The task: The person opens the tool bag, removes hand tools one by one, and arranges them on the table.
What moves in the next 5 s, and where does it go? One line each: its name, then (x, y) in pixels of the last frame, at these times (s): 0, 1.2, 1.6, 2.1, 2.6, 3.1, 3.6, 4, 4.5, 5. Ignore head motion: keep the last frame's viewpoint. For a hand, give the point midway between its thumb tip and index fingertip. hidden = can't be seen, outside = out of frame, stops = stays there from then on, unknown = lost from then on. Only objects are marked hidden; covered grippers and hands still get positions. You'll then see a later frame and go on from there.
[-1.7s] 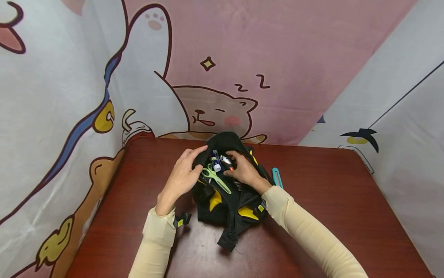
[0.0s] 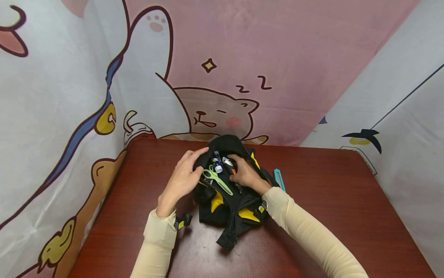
black and orange utility knife: (232, 170) (233, 168) (237, 165) (252, 160) (276, 159) (290, 165) (296, 174) (298, 181) (296, 187) (294, 188)
right hand: (233, 166) (233, 162) (238, 156) (256, 150) (278, 149) (293, 156) (300, 165) (301, 171) (298, 179) (296, 182)

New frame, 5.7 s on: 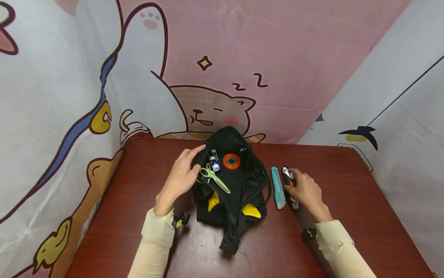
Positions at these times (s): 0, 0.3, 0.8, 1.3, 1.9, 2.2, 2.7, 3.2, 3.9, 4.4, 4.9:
left hand: (206, 155) (206, 155) (206, 155) (207, 155) (200, 160) stops
right hand: (293, 179) (293, 172) (287, 152) (269, 135) (247, 126) (235, 124) (222, 137) (216, 150) (218, 155) (218, 157) (218, 159)

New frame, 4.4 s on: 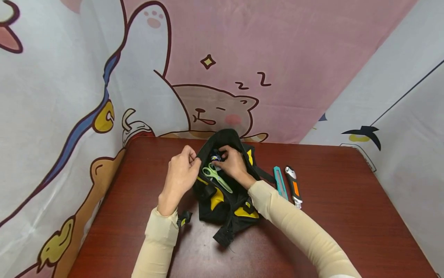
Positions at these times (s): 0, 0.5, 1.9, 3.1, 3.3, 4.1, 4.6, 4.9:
blue glue stick with white base: (216, 158) (218, 159) (223, 157) (247, 150) (258, 148) (294, 162) (305, 172) (306, 176)
right hand: (220, 156) (221, 159) (228, 159) (252, 153) (264, 151) (300, 165) (311, 174) (313, 179)

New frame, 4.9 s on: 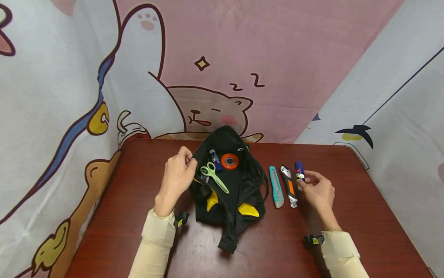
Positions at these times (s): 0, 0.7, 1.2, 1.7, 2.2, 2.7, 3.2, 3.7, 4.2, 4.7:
blue glue stick with white base: (300, 175) (298, 182) stops
right hand: (307, 177) (306, 185) (305, 185) (306, 184) (305, 169) (289, 154) (265, 146) (238, 147) (224, 156) (218, 168)

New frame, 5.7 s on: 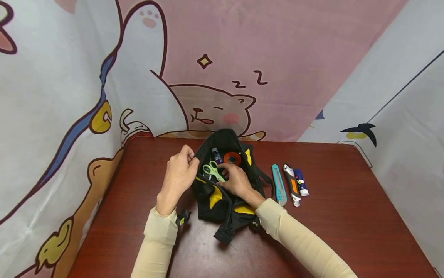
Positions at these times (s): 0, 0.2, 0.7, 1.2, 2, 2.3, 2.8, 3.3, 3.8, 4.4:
light green scissors: (217, 175) (217, 175) (217, 174) (222, 165) (239, 151) (257, 149) (297, 154) (318, 172) (317, 176) (315, 182)
left hand: (199, 158) (200, 159) (199, 159) (199, 159) (209, 162) (207, 164) stops
right hand: (222, 175) (222, 176) (222, 175) (226, 168) (244, 154) (261, 150) (300, 156) (323, 174) (323, 179) (321, 184)

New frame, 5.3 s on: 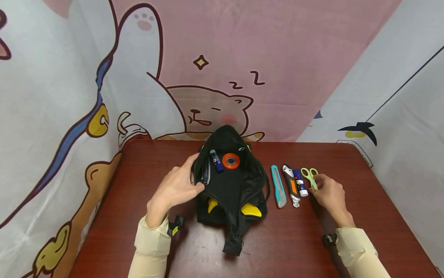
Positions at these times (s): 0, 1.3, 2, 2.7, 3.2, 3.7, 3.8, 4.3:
right hand: (319, 184) (315, 162) (274, 139) (229, 140) (221, 151) (221, 155) (220, 156) (219, 159)

